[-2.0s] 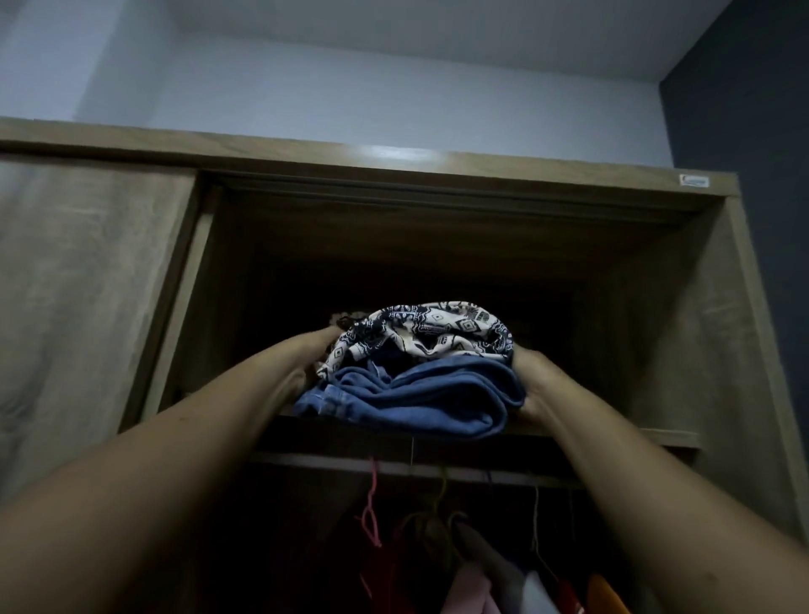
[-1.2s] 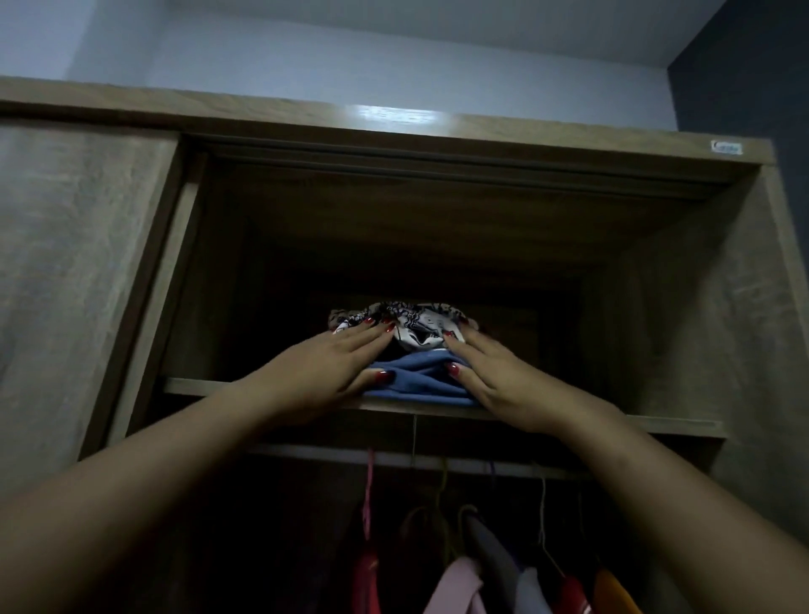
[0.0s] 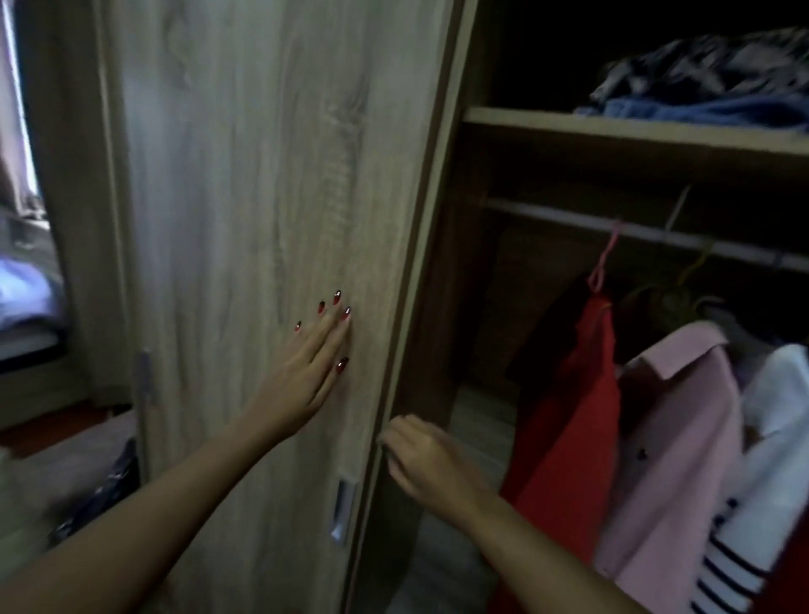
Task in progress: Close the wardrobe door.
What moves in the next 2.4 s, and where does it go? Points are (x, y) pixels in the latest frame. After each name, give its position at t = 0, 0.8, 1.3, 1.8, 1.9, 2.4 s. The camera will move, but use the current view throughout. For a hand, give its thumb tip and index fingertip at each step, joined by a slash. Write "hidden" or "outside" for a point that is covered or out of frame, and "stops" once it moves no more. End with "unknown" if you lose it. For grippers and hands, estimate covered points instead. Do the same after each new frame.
wooden sliding wardrobe door: (265, 266) (270, 323) (362, 358) (494, 409) (528, 420) (621, 471)
left hand: (340, 364)/(343, 317) (341, 409)/(341, 360) (460, 497)/(464, 423) (585, 595)/(642, 527) outside/(680, 548) outside
right hand: (384, 472)/(371, 453) (352, 548)/(345, 520) outside outside outside outside

